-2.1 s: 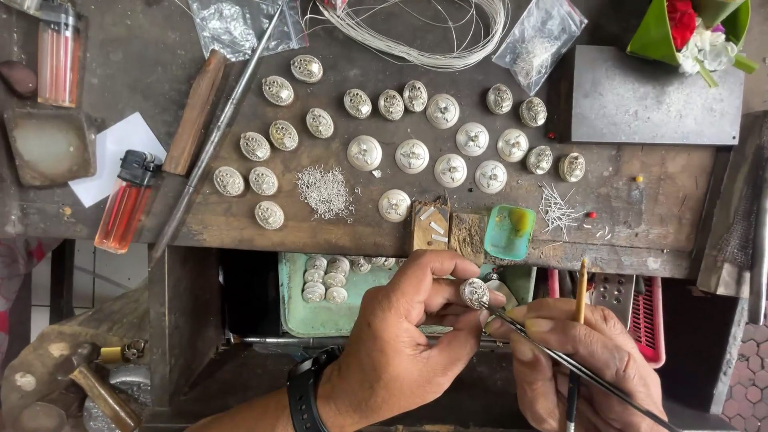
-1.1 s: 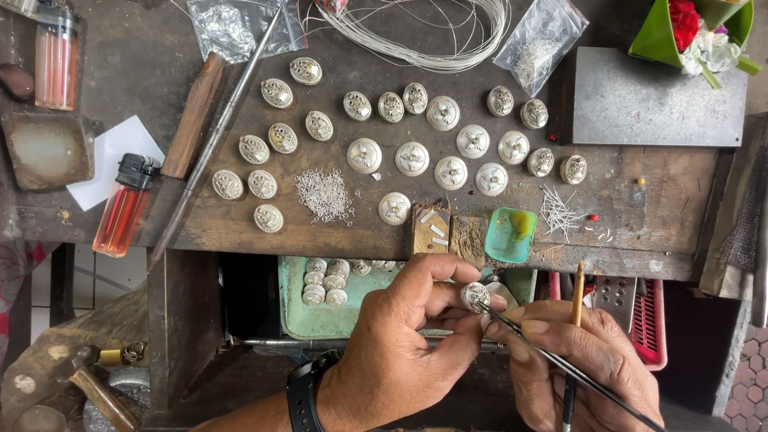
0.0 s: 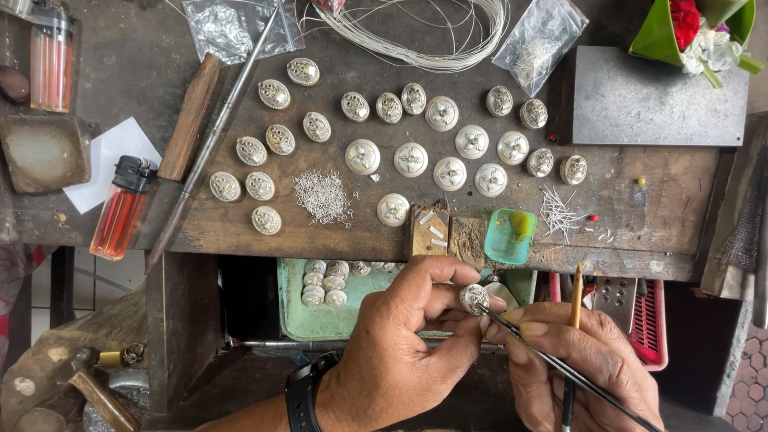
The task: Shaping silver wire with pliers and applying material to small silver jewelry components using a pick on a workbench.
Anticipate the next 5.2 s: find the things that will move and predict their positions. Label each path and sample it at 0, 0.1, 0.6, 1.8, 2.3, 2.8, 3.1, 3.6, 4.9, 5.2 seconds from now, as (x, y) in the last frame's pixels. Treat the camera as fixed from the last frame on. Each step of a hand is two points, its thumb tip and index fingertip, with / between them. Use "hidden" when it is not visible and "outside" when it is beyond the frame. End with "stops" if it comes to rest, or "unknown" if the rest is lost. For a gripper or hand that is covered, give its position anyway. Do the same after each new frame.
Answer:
ornate oval silver jewelry piece: (474, 300) (474, 300) (474, 300) (476, 299) (476, 299) (477, 301) (483, 303) (490, 306) stops
long metal tweezers: (571, 371) (571, 371) (570, 371) (564, 381) (563, 378) (569, 376) (611, 339) (621, 342) (613, 338) (637, 344)
thin wooden-handled brush: (572, 347) (572, 347) (573, 347) (571, 357) (570, 354) (575, 353) (606, 336) (594, 339) (586, 337) (612, 339)
left hand: (486, 324)/(474, 279) (486, 324)/(474, 279) (485, 325)/(476, 281) (480, 323)/(477, 277) (479, 322)/(478, 276) (481, 322)/(479, 279) (476, 322)/(493, 278) (480, 321)/(503, 279) stops
right hand: (517, 339)/(530, 330) (516, 339)/(529, 330) (517, 339)/(533, 329) (516, 348)/(534, 335) (516, 344)/(532, 335) (522, 344)/(533, 332) (559, 328)/(560, 326) (543, 321)/(534, 340) (538, 322)/(545, 331) (563, 326)/(571, 327)

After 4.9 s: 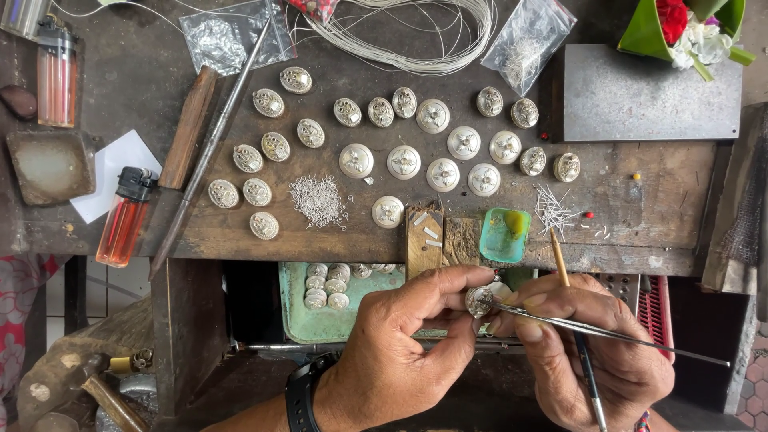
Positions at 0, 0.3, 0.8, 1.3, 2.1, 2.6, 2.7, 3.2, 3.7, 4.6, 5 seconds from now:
ornate oval silver jewelry piece: (479, 301) (481, 302) (490, 301) (499, 308) (497, 314) (487, 304) (487, 300) (484, 298) (486, 299) (481, 294) (474, 294)
long metal tweezers: (604, 332) (625, 338) (704, 332) (641, 361) outside (617, 407) (616, 403) (617, 398) (619, 400) (678, 300) (597, 285)
thin wooden-handled brush: (577, 332) (601, 333) (693, 335) (637, 355) (613, 421) (605, 375) (605, 371) (603, 368) (608, 371) (661, 279) (594, 269)
left hand: (469, 317)/(492, 273) (472, 321)/(493, 273) (495, 325)/(498, 276) (503, 332)/(512, 287) (508, 339)/(505, 292) (502, 327)/(489, 286) (500, 322)/(488, 285) (494, 316)/(485, 284) (498, 317)/(487, 284) (501, 308)/(481, 274) (490, 310)/(477, 273)
right hand: (530, 318)/(537, 327) (553, 321)/(561, 322) (642, 316)/(663, 301) (585, 317)/(581, 313) (545, 398)/(575, 395) (544, 364)/(563, 346) (548, 366)/(560, 346) (550, 360)/(560, 338) (554, 366)/(565, 345) (603, 258)/(624, 248) (544, 240)/(565, 232)

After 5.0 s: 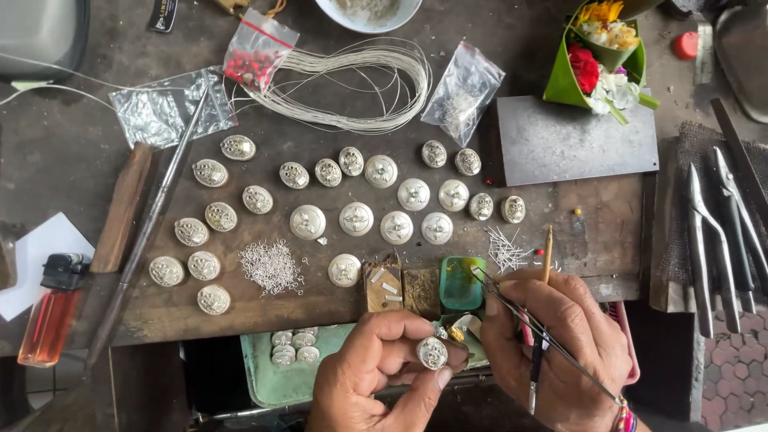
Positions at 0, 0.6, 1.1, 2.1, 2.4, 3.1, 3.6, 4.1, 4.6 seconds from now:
long metal tweezers: (546, 336) (524, 326) (536, 341) outside outside outside outside stops
thin wooden-handled brush: (541, 319) (522, 310) (534, 324) (557, 414) (555, 415) (562, 410) (547, 415) stops
right hand: (494, 291)/(511, 285) (479, 283)/(491, 280) (485, 298)/(498, 291) (496, 413)/(514, 396) (497, 416)/(513, 396) (501, 407)/(519, 389) (487, 417)/(504, 394) stops

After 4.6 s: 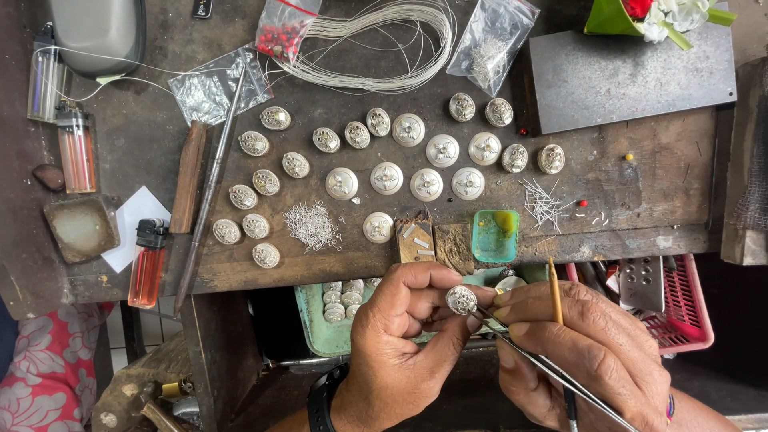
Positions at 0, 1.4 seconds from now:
left hand: (477, 316)/(457, 285) (472, 317)/(465, 270)

